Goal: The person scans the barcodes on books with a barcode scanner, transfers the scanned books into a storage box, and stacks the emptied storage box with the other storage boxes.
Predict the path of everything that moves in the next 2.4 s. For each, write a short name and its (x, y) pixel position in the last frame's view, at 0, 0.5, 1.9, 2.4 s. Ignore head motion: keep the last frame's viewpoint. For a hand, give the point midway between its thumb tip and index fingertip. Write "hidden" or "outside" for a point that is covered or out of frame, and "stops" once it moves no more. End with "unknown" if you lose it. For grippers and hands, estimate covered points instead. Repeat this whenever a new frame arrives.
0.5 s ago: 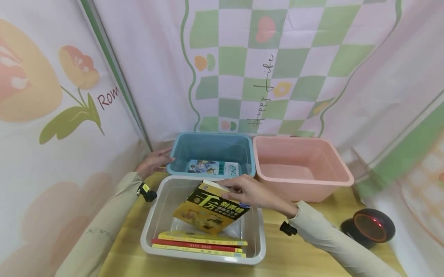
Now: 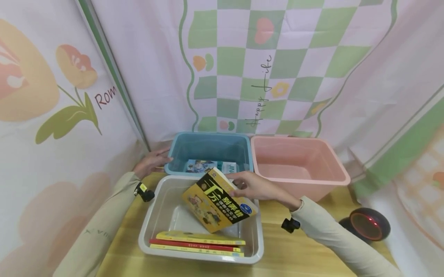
yellow and black cartoon book: (219, 201) (218, 198) (249, 185) (280, 171)
right hand: (233, 185) (231, 181) (273, 163) (310, 149)

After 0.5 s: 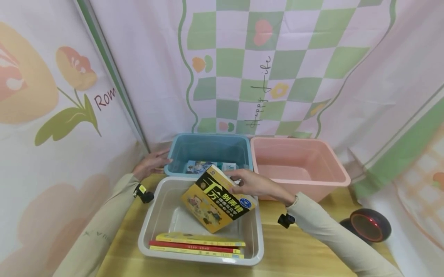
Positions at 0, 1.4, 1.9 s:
yellow and black cartoon book: (218, 199) (248, 186) (279, 171)
right hand: (231, 182) (273, 164) (310, 150)

